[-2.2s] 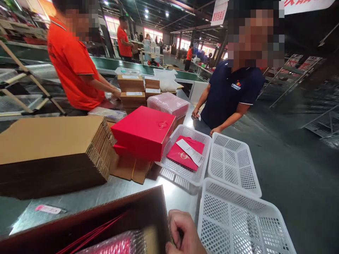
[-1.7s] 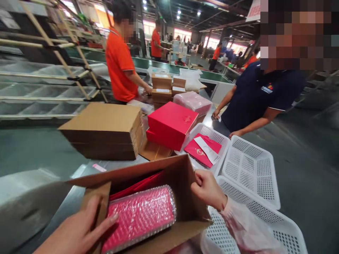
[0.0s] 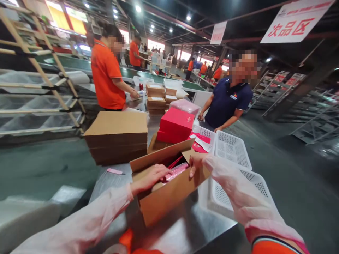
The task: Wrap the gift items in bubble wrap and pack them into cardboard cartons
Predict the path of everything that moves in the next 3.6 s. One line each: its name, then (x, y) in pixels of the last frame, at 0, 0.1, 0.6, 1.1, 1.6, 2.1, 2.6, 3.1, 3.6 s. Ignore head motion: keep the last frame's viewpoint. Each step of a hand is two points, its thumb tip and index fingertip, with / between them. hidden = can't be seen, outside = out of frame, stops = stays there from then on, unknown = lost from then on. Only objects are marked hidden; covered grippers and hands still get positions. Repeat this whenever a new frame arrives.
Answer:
brown cardboard carton: (167, 182) (167, 184) (167, 183) (175, 189) (173, 174) (173, 182) (170, 186) (172, 190) (173, 185)
left hand: (170, 176)/(170, 179) (169, 189)/(169, 182) (165, 149)/(165, 141) (176, 157)/(182, 155) (165, 148)/(172, 145) (177, 170)/(186, 164) (178, 176)/(180, 165) (173, 191)/(173, 171) (171, 196)/(172, 179)
right hand: (191, 179)/(193, 172) (188, 177)/(188, 168) (172, 182)/(176, 166) (186, 196)/(187, 175) (153, 187)/(147, 179) (159, 194)/(157, 190) (180, 181)/(184, 161) (178, 179)/(177, 166) (175, 161)/(172, 154)

